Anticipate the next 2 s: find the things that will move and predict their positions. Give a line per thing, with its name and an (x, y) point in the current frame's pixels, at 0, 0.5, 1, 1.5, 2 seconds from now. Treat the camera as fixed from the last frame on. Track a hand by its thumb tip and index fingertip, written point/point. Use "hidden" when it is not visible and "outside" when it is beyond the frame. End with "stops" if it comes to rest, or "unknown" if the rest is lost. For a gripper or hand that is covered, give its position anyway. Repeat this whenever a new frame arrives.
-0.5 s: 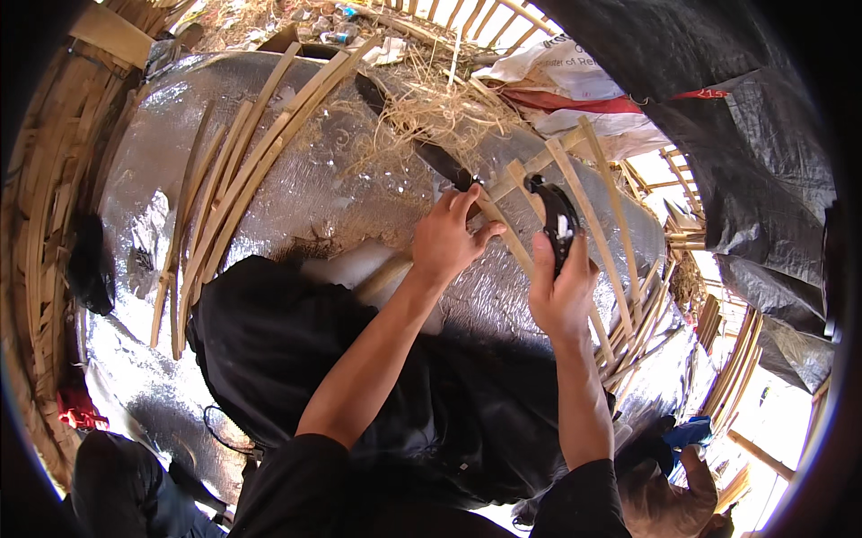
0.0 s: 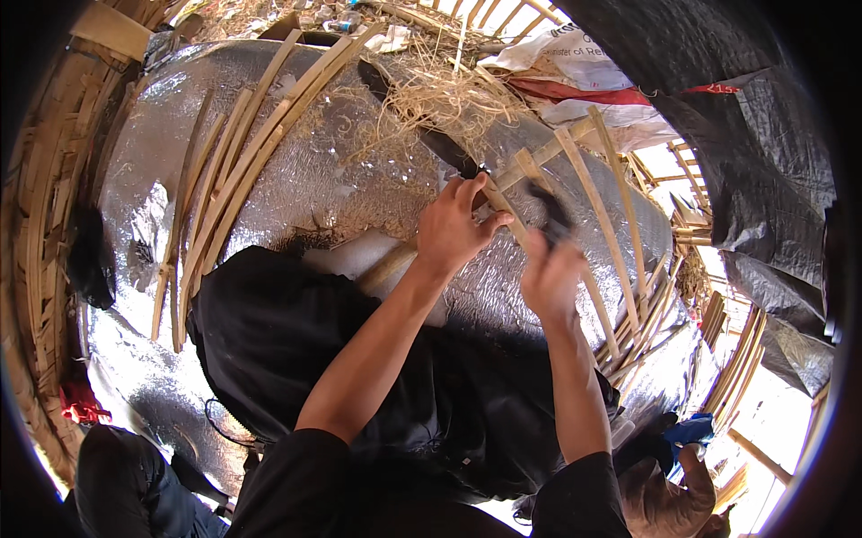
black staple gun: (554, 219) (538, 217) (572, 213) (524, 210) (518, 218)
right hand: (522, 229)/(539, 220) (525, 229)/(543, 219) (542, 231)/(559, 222) (529, 219)/(546, 210) (521, 227)/(536, 212)

